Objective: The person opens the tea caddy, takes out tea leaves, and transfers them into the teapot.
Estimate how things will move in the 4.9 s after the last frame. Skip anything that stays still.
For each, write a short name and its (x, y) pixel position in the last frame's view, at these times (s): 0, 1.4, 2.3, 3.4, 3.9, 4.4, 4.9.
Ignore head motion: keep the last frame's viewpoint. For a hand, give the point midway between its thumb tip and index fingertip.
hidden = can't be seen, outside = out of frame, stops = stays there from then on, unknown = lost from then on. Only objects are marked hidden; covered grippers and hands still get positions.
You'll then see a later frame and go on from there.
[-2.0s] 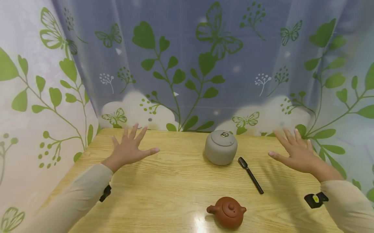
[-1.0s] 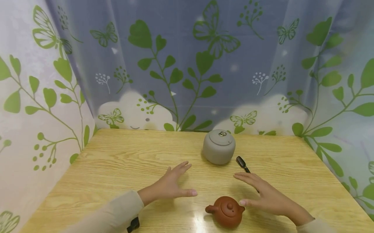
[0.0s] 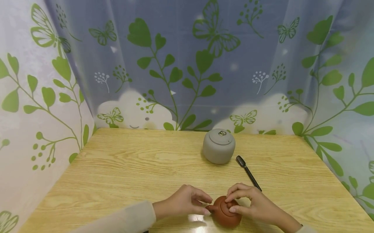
red-brown clay teapot lid: (229, 206) (243, 191) (246, 197) stops
right hand: (226, 201) (240, 186) (243, 192) (241, 170) (235, 146) (223, 133) (217, 134)

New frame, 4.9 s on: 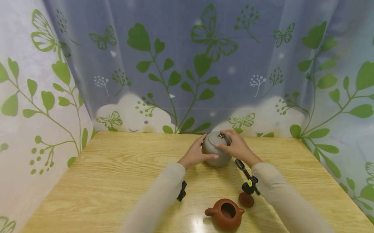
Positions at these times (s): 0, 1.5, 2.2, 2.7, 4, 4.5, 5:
grey tea caddy lid: (219, 138) (219, 139) (226, 135) (244, 138) (258, 156) stops
right hand: (216, 136) (216, 137) (222, 133) (240, 135) (253, 153) stops

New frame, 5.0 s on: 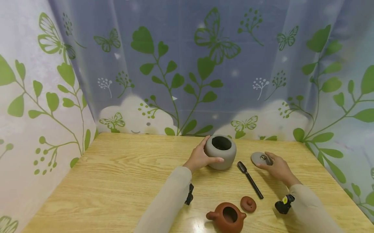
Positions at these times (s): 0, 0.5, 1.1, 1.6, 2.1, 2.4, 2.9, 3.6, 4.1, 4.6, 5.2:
black tea scoop: (250, 179) (250, 179) (250, 179) (250, 179) (250, 179) (250, 179) (252, 176) (257, 171) (261, 170) (262, 164) (256, 150)
right hand: (257, 156) (257, 161) (250, 174) (247, 178) (249, 179) (249, 179) (252, 174) (257, 168) (261, 165) (260, 159) (254, 147)

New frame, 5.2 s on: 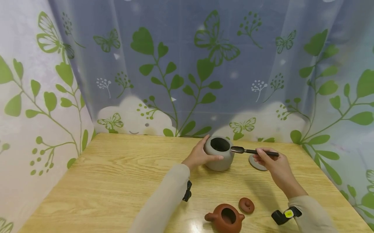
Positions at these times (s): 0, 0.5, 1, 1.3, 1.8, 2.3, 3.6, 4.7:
black tea scoop: (254, 151) (240, 143) (233, 143) (232, 144) (232, 144) (232, 145) (232, 145) (240, 146)
right hand: (253, 149) (240, 140) (230, 141) (228, 142) (226, 144) (226, 144) (231, 142) (242, 141)

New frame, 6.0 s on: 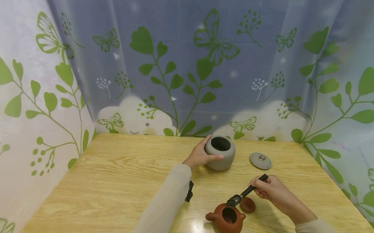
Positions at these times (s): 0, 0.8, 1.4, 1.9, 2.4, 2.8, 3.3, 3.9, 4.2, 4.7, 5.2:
black tea scoop: (248, 191) (244, 195) (243, 197) (244, 196) (247, 189) (246, 179) (246, 163) (243, 147) (238, 144) (233, 142) (232, 143)
right hand: (247, 180) (242, 184) (241, 187) (242, 186) (246, 179) (246, 170) (247, 156) (244, 143) (239, 140) (231, 138) (226, 141)

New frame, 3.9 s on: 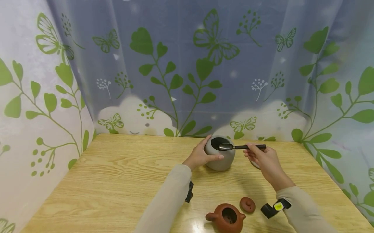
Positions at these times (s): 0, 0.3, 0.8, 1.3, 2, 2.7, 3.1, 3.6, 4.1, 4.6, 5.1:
black tea scoop: (243, 147) (238, 144) (233, 142) (232, 144) (231, 145) (232, 145) (232, 146) (233, 145) (237, 144) (242, 147) (248, 158)
right hand: (244, 143) (239, 140) (231, 138) (226, 141) (224, 143) (227, 144) (228, 143) (234, 141) (238, 140) (243, 141) (249, 152)

